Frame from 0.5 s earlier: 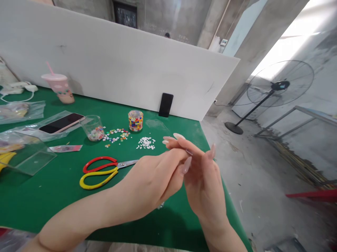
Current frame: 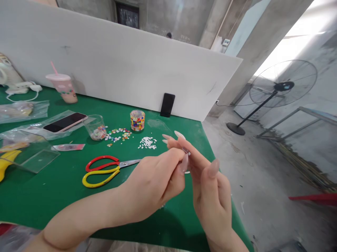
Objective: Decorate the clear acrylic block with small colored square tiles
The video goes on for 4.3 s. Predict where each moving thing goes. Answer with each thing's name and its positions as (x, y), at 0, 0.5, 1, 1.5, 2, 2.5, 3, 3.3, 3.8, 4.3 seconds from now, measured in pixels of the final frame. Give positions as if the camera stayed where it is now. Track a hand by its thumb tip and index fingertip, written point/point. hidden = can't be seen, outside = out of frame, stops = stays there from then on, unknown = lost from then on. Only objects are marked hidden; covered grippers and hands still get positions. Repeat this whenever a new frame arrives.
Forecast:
small pale lilac square tile: (187, 152) (186, 154) (184, 155) (183, 155) (185, 159) (189, 160) (192, 161) (195, 162) (194, 163) (191, 161)
left hand: (181, 160)/(179, 176) (175, 163)/(177, 177) (175, 162)/(172, 180) (173, 162)/(167, 179) (173, 163)/(170, 183) (188, 160)/(194, 173) (198, 154)/(180, 178) (184, 161)/(181, 182) (179, 174)/(186, 182) (178, 170)/(178, 184)
right hand: (208, 163)/(180, 141) (203, 168)/(181, 142) (199, 168)/(179, 142) (190, 174)/(180, 141) (184, 160)/(175, 149) (187, 160)/(179, 151) (192, 163)/(182, 161) (200, 161)/(191, 156) (200, 158)/(189, 159) (196, 155)/(186, 156)

